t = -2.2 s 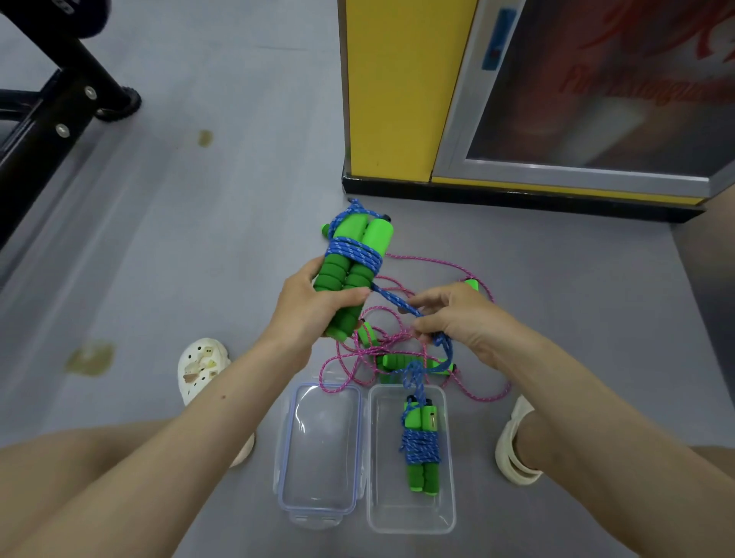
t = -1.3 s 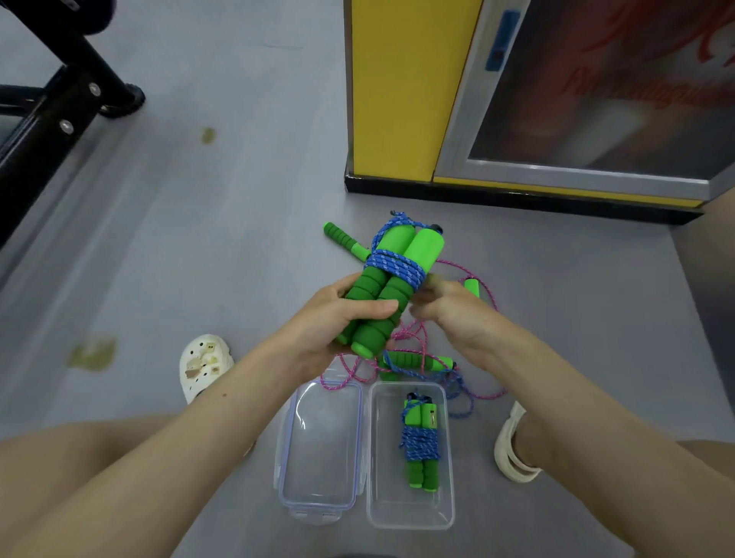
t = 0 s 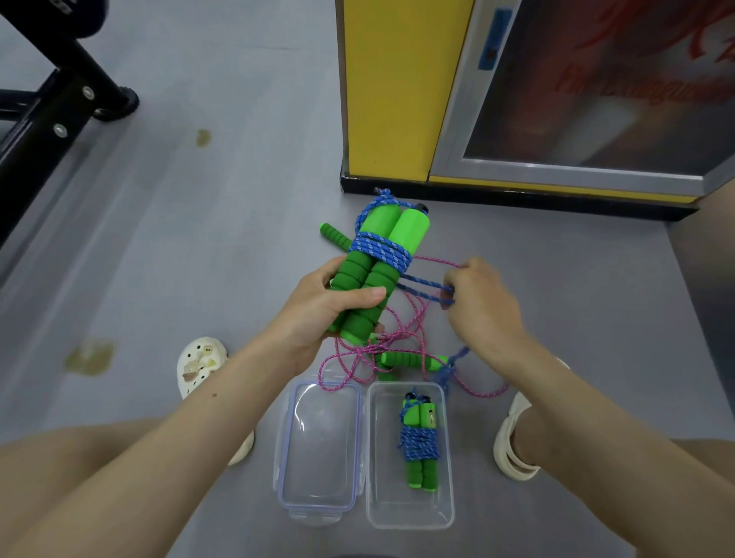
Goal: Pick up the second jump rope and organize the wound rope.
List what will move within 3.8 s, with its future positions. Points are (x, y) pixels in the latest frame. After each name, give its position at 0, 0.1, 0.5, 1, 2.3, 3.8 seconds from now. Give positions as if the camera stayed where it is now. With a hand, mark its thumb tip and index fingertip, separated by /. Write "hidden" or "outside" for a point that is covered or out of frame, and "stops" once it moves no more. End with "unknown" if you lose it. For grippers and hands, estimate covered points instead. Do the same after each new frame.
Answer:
blue jump rope with green handles: (379, 257) (364, 249) (345, 246) (398, 269) (391, 265) (404, 262)
left hand: (386, 298)/(380, 265) (376, 286)/(366, 256) (360, 278)/(349, 259) (401, 313)/(400, 285) (397, 307)/(373, 244) (399, 292)/(397, 281)
right hand: (455, 296)/(450, 297) (456, 287)/(449, 285) (431, 295)/(421, 292) (397, 318)/(385, 306) (408, 294)/(398, 306) (408, 255)/(386, 292)

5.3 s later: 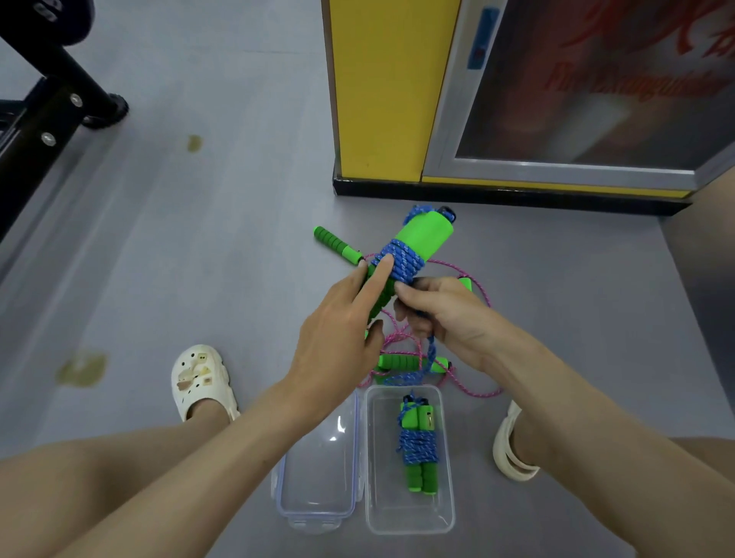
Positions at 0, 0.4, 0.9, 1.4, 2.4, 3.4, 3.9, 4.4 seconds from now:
blue jump rope with green handles: (400, 261) (394, 269) (372, 265) (362, 252) (365, 257) (372, 260) (381, 265) (373, 265)
left hand: (370, 324)/(384, 256) (388, 289)/(361, 242) (384, 302)/(371, 278) (376, 288)/(363, 262) (377, 295)/(363, 260) (383, 301)/(367, 257) (388, 305)/(372, 261) (386, 303)/(363, 259)
right hand: (388, 285)/(390, 302) (391, 275)/(396, 305) (393, 272)/(389, 313) (411, 288)/(401, 294) (409, 285)/(394, 289) (396, 294)/(388, 313) (395, 297)/(380, 291) (392, 306)/(390, 307)

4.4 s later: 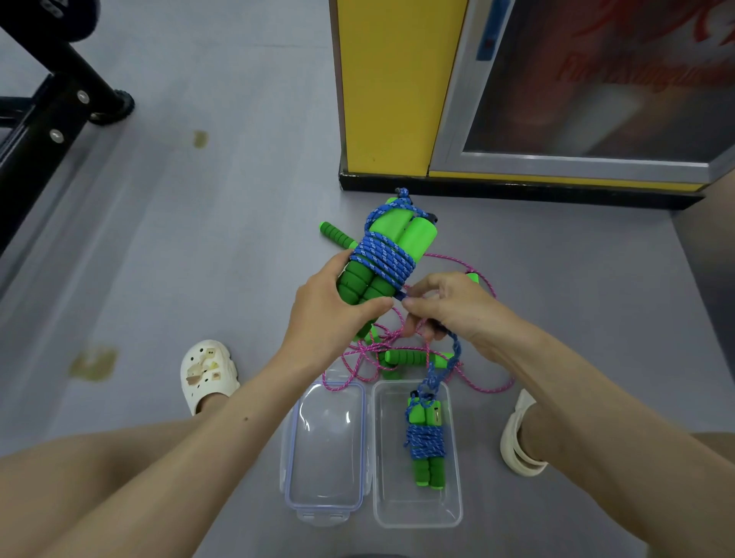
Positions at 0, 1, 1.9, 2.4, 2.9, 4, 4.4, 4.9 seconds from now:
blue jump rope with green handles: (382, 260) (409, 273) (402, 267) (378, 270) (366, 256) (287, 257) (248, 268) (226, 276)
left hand: (397, 298)/(373, 254) (401, 315)/(397, 248) (403, 287)/(373, 246) (395, 301)/(376, 285) (388, 291)/(377, 278) (314, 279)/(296, 280) (279, 288)/(258, 292) (261, 285)/(238, 291)
right hand: (402, 301)/(400, 302) (410, 309)/(403, 332) (399, 275)/(384, 304) (391, 283)/(390, 309) (413, 291)/(402, 298) (493, 342)/(488, 345) (517, 339)/(522, 339) (516, 310)/(535, 328)

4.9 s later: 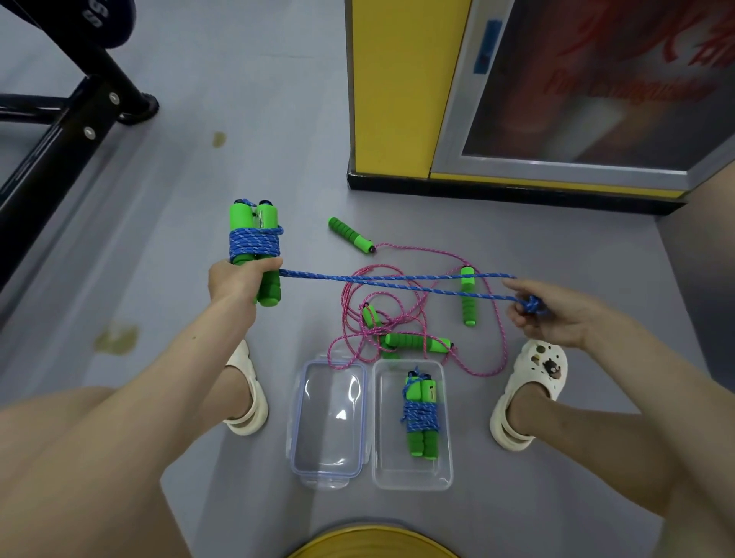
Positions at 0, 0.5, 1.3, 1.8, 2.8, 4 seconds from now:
blue jump rope with green handles: (255, 245) (248, 247) (247, 247) (253, 250) (260, 249) (401, 250)
left hand: (283, 257)/(263, 261) (278, 260)/(256, 263) (277, 260)/(255, 264) (282, 264)/(264, 267) (288, 261)/(267, 265) (413, 283)/(398, 265)
right hand: (499, 283)/(515, 298) (531, 295)/(523, 293) (546, 290)/(535, 299) (562, 275)/(554, 273) (566, 277)/(565, 278) (427, 268)/(418, 280)

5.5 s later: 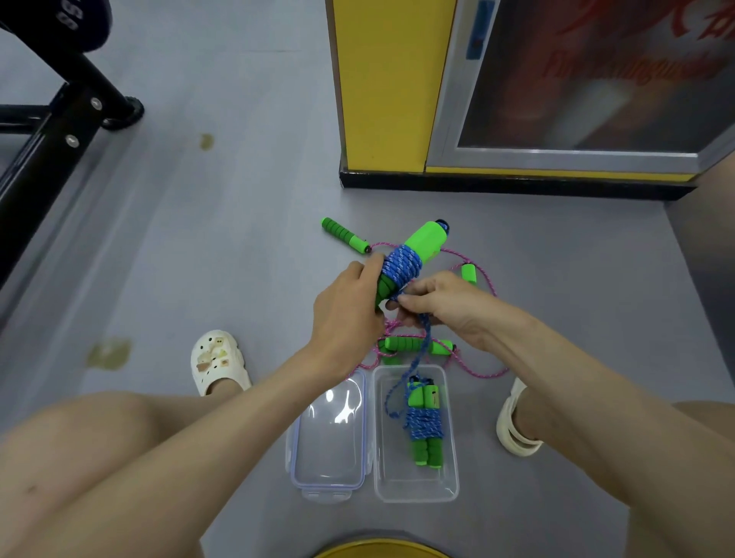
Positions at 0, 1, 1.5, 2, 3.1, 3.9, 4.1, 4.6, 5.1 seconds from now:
blue jump rope with green handles: (402, 266) (403, 252) (389, 256) (396, 262) (396, 262) (399, 279) (383, 273) (371, 274) (395, 280)
left hand: (372, 305)/(382, 257) (397, 280)/(392, 271) (391, 285)/(371, 268) (397, 292)/(372, 268) (376, 301)/(375, 262) (406, 321)/(406, 285) (392, 311)/(370, 279) (367, 298)/(344, 273) (342, 296)/(361, 279)
right hand: (398, 302)/(391, 308) (403, 261)/(416, 295) (404, 296)/(404, 307) (408, 293)/(410, 307) (397, 292)/(388, 307) (385, 282)/(383, 297) (388, 289)/(408, 305) (399, 289)/(399, 311) (400, 249)/(390, 303)

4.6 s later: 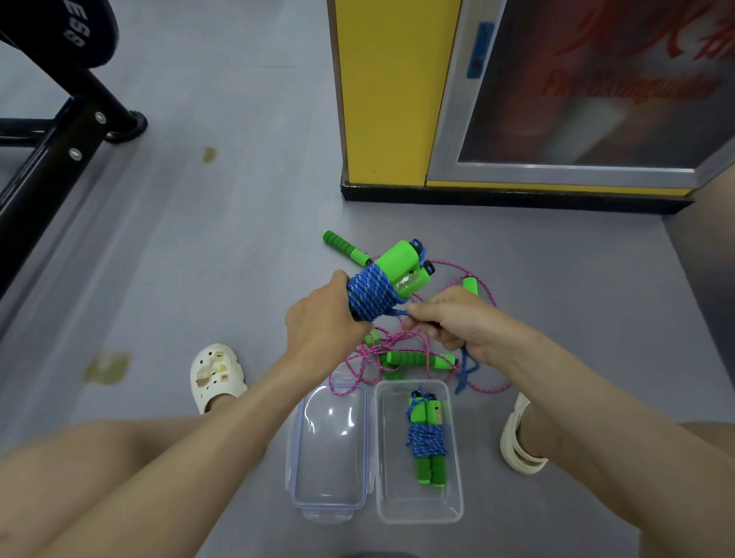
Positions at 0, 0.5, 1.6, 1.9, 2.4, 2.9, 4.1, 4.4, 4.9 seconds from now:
blue jump rope with green handles: (374, 291) (399, 298) (390, 286) (389, 300) (401, 298) (392, 282) (378, 294) (376, 294) (381, 312)
left hand: (371, 315)/(347, 290) (345, 313)/(366, 296) (408, 319)/(386, 280) (383, 322)/(368, 280) (407, 331)/(391, 278) (401, 305)/(389, 281) (396, 329)/(369, 268) (400, 334)/(366, 269) (416, 340)/(379, 289)
right hand: (403, 306)/(403, 329) (405, 268)/(394, 321) (413, 278)/(412, 308) (404, 302)/(405, 333) (390, 286)/(409, 318) (401, 273)/(407, 309) (392, 308)/(394, 290) (390, 301)/(397, 278) (388, 304)/(386, 296)

